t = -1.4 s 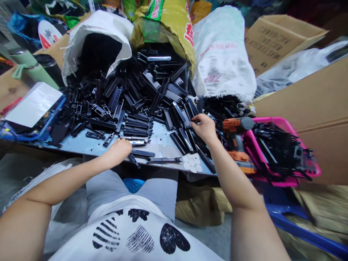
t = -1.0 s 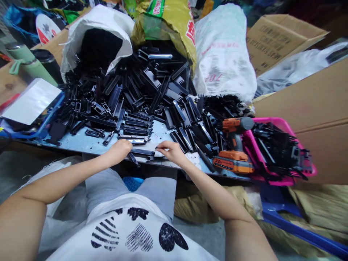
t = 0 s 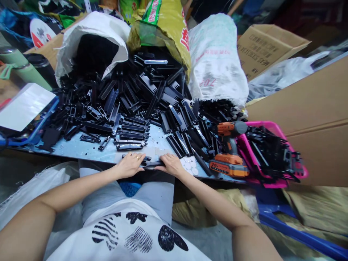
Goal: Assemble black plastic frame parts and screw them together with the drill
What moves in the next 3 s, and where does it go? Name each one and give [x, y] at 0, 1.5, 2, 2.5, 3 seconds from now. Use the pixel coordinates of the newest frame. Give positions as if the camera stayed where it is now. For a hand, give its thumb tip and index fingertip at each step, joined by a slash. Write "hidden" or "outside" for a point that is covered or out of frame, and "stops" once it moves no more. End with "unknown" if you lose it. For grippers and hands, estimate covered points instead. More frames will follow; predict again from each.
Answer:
orange and gray cordless drill: [231, 148] [232, 150] [191, 127] [143, 100] [138, 101]
bunch of assembled black plastic frames: [133, 133] [130, 140] stops
left hand: [145, 167]/[146, 155] [146, 138]/[139, 126] [150, 131]/[144, 122] [152, 136]/[146, 124] [152, 137]/[146, 125]
right hand: [154, 168]/[159, 160] [223, 139]/[223, 144] unknown

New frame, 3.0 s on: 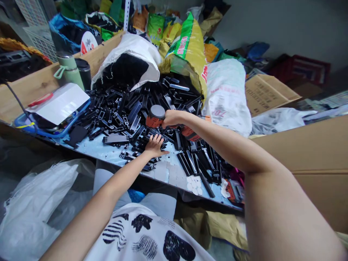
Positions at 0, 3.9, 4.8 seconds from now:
orange and gray cordless drill: [171, 122] [190, 156] [198, 180]
left hand: [169, 152]/[163, 139] [149, 170]/[151, 156] [150, 169]/[152, 156]
right hand: [163, 128]/[167, 128] [180, 162]/[180, 159] [191, 186]/[188, 177]

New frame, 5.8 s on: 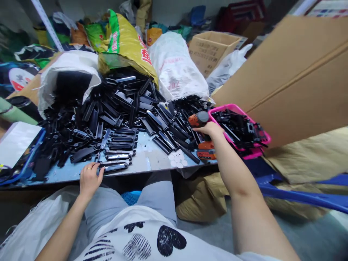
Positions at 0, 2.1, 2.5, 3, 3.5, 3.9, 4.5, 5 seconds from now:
hinged black plastic frame part: hidden hidden [100, 147] [137, 157] [130, 154] [128, 151] [138, 161] [134, 159]
white woven sack: [38, 225] outside [39, 242] stops
left hand: [104, 168]/[101, 164] [54, 214]/[59, 215] [92, 167]/[90, 166] [120, 160]/[120, 155] [120, 154]/[122, 147] [122, 153]/[124, 145] [131, 158]/[136, 155] [129, 159]/[133, 154]

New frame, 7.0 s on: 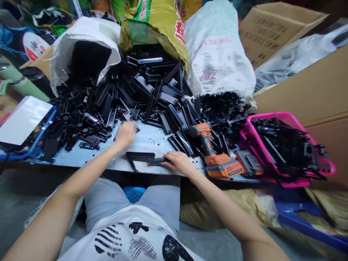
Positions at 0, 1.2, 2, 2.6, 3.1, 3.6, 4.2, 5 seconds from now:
hinged black plastic frame part: [140, 155] [140, 155] [140, 156] [139, 156] [137, 156] [135, 159] [145, 160] [133, 177]
long black plastic strip: [160, 161] [153, 166] [153, 166] [153, 166] [153, 166] [153, 166] [155, 167] [112, 192]
left hand: [135, 131]/[136, 125] [130, 111]/[128, 110] [127, 153]/[129, 151] [128, 155]/[133, 151] [129, 155]/[133, 150] unknown
right hand: [162, 163]/[163, 159] [152, 139]/[157, 140] [153, 155]/[157, 158] [154, 160]/[152, 156] [144, 163]/[140, 154] [130, 161]/[125, 152] [160, 168]/[171, 165] unknown

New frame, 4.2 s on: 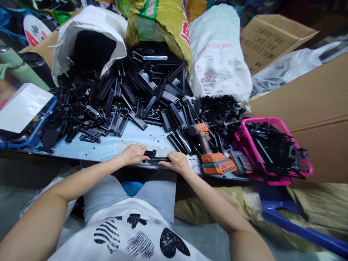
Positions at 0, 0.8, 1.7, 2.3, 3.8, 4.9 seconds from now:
orange and gray cordless drill: [208, 149] [208, 149] [208, 149] [215, 151] [233, 148] [233, 148]
hinged black plastic frame part: [146, 154] [137, 168] [138, 162] [134, 149] [135, 148] [139, 148]
long black plastic strip: [160, 159] [147, 166] [145, 167] [155, 151] [162, 154] [159, 154]
left hand: [148, 158]/[145, 152] [133, 150]/[140, 160] [137, 155]/[128, 159] [135, 148]/[133, 145] [132, 149]/[135, 145] [139, 149]/[139, 145]

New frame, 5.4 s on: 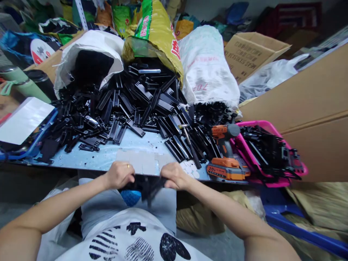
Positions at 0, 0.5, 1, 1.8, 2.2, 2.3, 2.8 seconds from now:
hinged black plastic frame part: [144, 184] [155, 190] [136, 133] [133, 136] stops
left hand: [136, 178]/[133, 176] [151, 199]/[158, 175] [129, 131]/[128, 122] [123, 140]/[125, 134] [135, 154]/[137, 145] [135, 154]/[138, 145] [137, 153]/[142, 146]
right hand: [162, 186]/[162, 180] [149, 161]/[145, 148] unknown

